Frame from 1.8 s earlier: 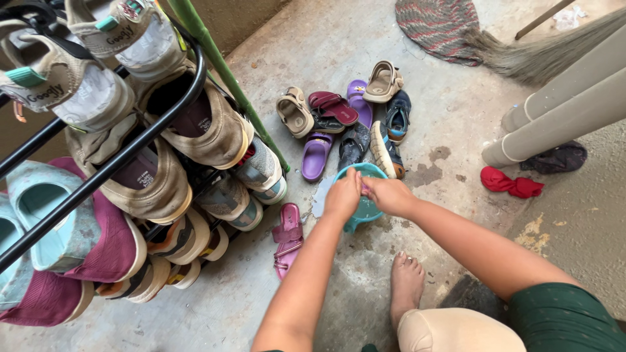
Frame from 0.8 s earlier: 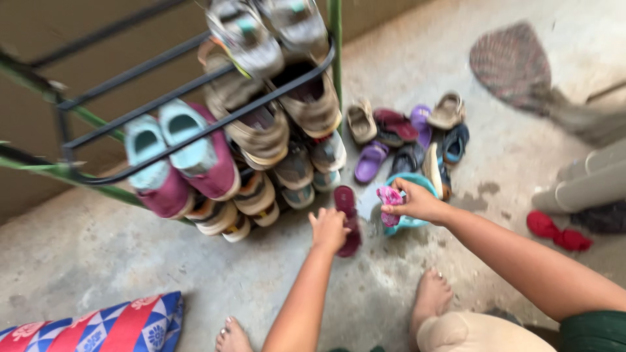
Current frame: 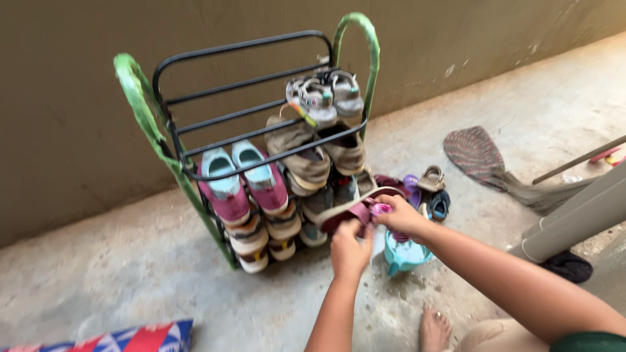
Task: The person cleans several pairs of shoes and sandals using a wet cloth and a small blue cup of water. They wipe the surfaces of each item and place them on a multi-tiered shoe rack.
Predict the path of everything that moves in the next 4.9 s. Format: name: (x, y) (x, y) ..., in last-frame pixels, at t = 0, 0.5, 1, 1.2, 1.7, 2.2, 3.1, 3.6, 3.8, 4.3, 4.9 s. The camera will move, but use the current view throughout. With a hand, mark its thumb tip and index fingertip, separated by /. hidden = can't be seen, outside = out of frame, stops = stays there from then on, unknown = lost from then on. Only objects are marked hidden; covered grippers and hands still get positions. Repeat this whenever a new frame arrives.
pink patterned cloth: (379, 208) (369, 228) (387, 186) (377, 191) (370, 193) (361, 199) (391, 180) (356, 216) (360, 209) (377, 206) (394, 191)
maroon toe-loop sandal: (356, 210) (355, 236) (362, 239) (362, 240) (365, 249) (358, 248) (363, 245) (362, 250) (360, 247) (360, 248) (355, 247)
left hand: (375, 228)/(363, 226) (339, 223)/(360, 224) (334, 220)/(371, 221) (342, 221)/(371, 225) (367, 242)/(373, 233) (361, 245)/(367, 236) (360, 242)/(373, 237) (344, 232)/(366, 232) (343, 237)/(364, 230) (340, 238)/(367, 235) (328, 237)/(364, 230)
right hand: (374, 221)/(371, 206) (375, 237)/(360, 219) (386, 196)/(381, 179) (391, 199)/(377, 185) (377, 209)/(362, 201) (367, 216)/(357, 211) (402, 189)/(391, 178) (369, 228)/(353, 225) (372, 221)/(359, 216) (386, 207)/(374, 202) (392, 186)/(386, 177)

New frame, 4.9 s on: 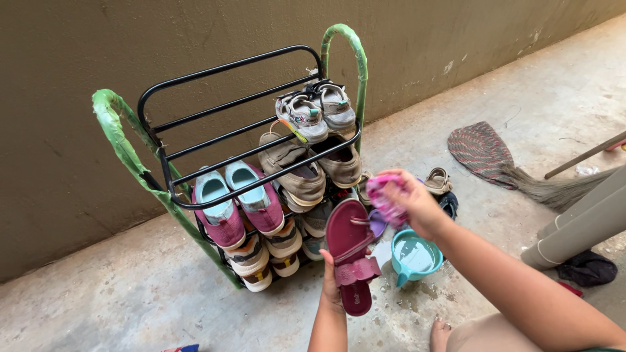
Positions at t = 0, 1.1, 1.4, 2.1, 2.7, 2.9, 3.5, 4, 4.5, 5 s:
pink patterned cloth: (386, 198) (376, 189) (358, 203) (339, 241) (352, 229) (351, 226) (342, 254) (374, 206) (366, 216) (364, 214)
maroon toe-loop sandal: (351, 257) (337, 250) (357, 253) (358, 262) (347, 244) (349, 246) (353, 241) (355, 247) (353, 257) (361, 255)
left hand: (321, 250)/(358, 240) (309, 249)/(347, 236) (336, 249)/(364, 241) (332, 258)/(359, 238) (330, 259)/(354, 235) (332, 258)/(354, 232) (335, 258)/(354, 236) (325, 251)/(363, 237) (321, 248)/(361, 239) (328, 247)/(368, 239)
right hand: (384, 194)/(378, 185) (394, 201)/(373, 187) (373, 213)/(352, 199) (363, 250)/(345, 249) (365, 234)/(346, 223) (367, 228)/(351, 214) (351, 252)/(338, 245) (381, 212)/(368, 194) (377, 222)/(355, 208) (377, 221)/(355, 205)

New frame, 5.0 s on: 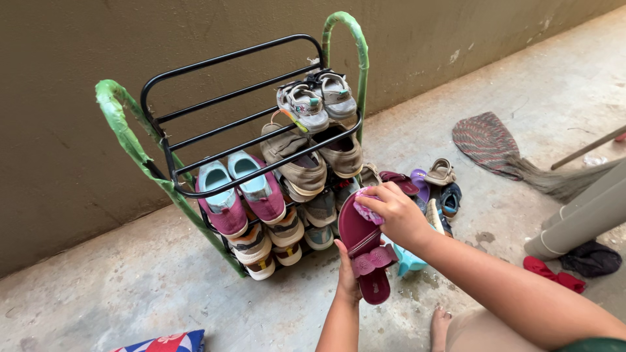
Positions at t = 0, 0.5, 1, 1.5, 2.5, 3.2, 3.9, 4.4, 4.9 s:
pink patterned cloth: (368, 207) (367, 198) (360, 211) (370, 228) (364, 255) (357, 253) (354, 261) (355, 222) (386, 184)
maroon toe-loop sandal: (365, 248) (367, 249) (365, 248) (359, 246) (335, 233) (330, 234) (324, 231) (327, 218) (354, 227)
left hand: (333, 240)/(372, 233) (335, 245)/(376, 238) (338, 241)/(366, 230) (336, 243)/(360, 234) (309, 250)/(337, 222) (308, 249)/(328, 226) (303, 244)/(329, 224) (328, 227)/(342, 214) (343, 234)/(356, 217)
right hand: (381, 215)/(360, 199) (379, 216)/(356, 201) (371, 224)/(349, 210) (384, 234)/(362, 226) (376, 265)/(354, 254) (371, 264)/(356, 258) (375, 281)/(364, 273) (367, 244)/(343, 232) (382, 191)/(377, 183)

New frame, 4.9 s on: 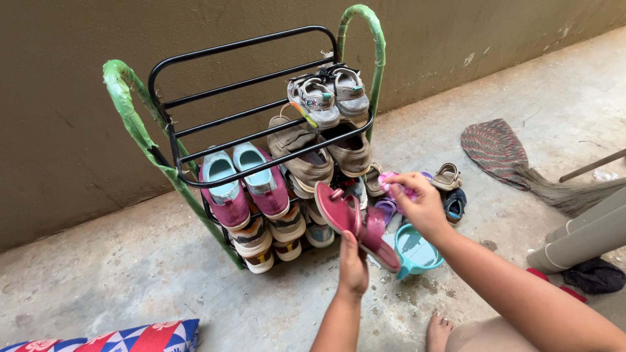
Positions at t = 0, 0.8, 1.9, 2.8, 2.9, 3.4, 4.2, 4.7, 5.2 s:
pink patterned cloth: (393, 185) (353, 220) (363, 200) (391, 197) (371, 203) (357, 219) (351, 219) (361, 204) (378, 186)
maroon toe-loop sandal: (357, 226) (346, 233) (346, 239) (349, 245) (353, 248) (342, 243) (364, 211) (364, 243) (372, 236)
left hand: (346, 232)/(360, 216) (332, 237)/(349, 223) (319, 234)/(352, 224) (320, 234)/(360, 237) (325, 235)/(364, 240) (317, 229)/(355, 235) (373, 242)/(366, 232) (386, 251)/(367, 238) (385, 251)/(372, 231)
right hand: (389, 191)/(384, 183) (355, 239)/(348, 235) (364, 211)/(356, 200) (384, 199)/(381, 182) (370, 214)/(364, 197) (366, 233)/(354, 221) (364, 238)/(344, 230) (369, 230)/(355, 219) (377, 198)/(369, 187)

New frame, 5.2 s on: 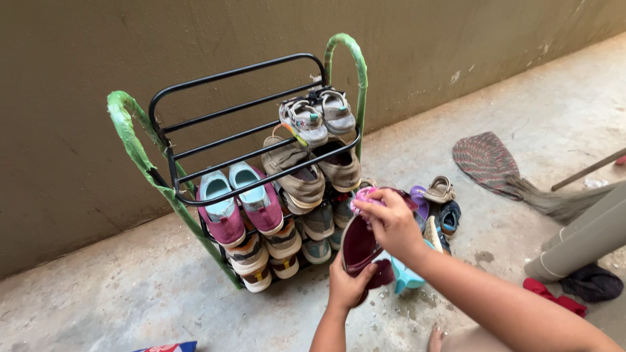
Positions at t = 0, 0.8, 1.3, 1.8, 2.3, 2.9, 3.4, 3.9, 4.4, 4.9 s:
pink patterned cloth: (365, 200) (351, 223) (342, 235) (346, 275) (365, 218) (322, 273) (334, 242) (331, 241) (379, 214) (352, 220)
maroon toe-loop sandal: (363, 249) (336, 259) (333, 254) (312, 241) (335, 247) (312, 238) (308, 241) (312, 232) (341, 236) (337, 236)
left hand: (376, 264)/(363, 244) (303, 249)/(344, 240) (306, 242)/(340, 237) (294, 246)/(319, 244) (306, 245)/(331, 229) (300, 250)/(317, 245) (289, 252)/(305, 238) (306, 251)/(323, 233) (343, 254)/(335, 234) (347, 263)/(332, 231)
right hand: (365, 212)/(356, 202) (351, 235)/(343, 221) (346, 248)/(337, 236) (361, 289)/(345, 283) (366, 226)/(360, 214) (342, 303)/(315, 293) (350, 255)/(338, 249) (341, 257)/(324, 246) (381, 203)/(374, 193) (366, 241)/(344, 227)

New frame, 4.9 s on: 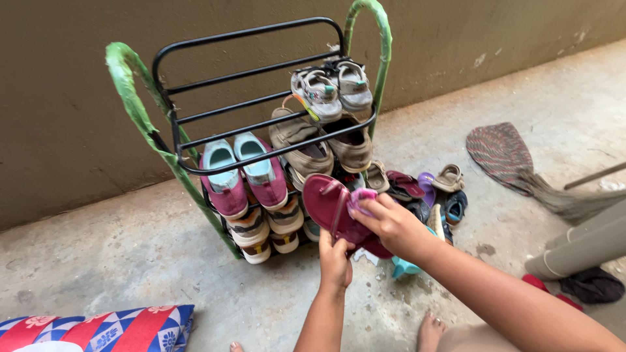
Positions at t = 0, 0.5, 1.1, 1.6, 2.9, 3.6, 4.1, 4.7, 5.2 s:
pink patterned cloth: (361, 201) (380, 190) (381, 214) (361, 227) (355, 251) (346, 219) (344, 211) (379, 128) (297, 101)
maroon toe-loop sandal: (342, 216) (363, 218) (337, 213) (329, 214) (326, 203) (364, 202) (361, 208) (321, 133) (252, 101)
left hand: (351, 245)/(338, 210) (356, 245)/(344, 210) (334, 241)/(322, 206) (325, 232)/(339, 210) (309, 223)/(343, 212) (366, 237)/(367, 233) (362, 243)/(363, 237) (316, 152)/(320, 153) (251, 94)/(256, 103)
right hand: (374, 224)/(352, 208) (375, 212)/(368, 202) (382, 224)/(373, 211) (361, 244)/(353, 230) (374, 266)/(352, 265) (366, 236)/(340, 227) (361, 221)/(338, 219) (384, 140)/(375, 122) (298, 102)/(286, 89)

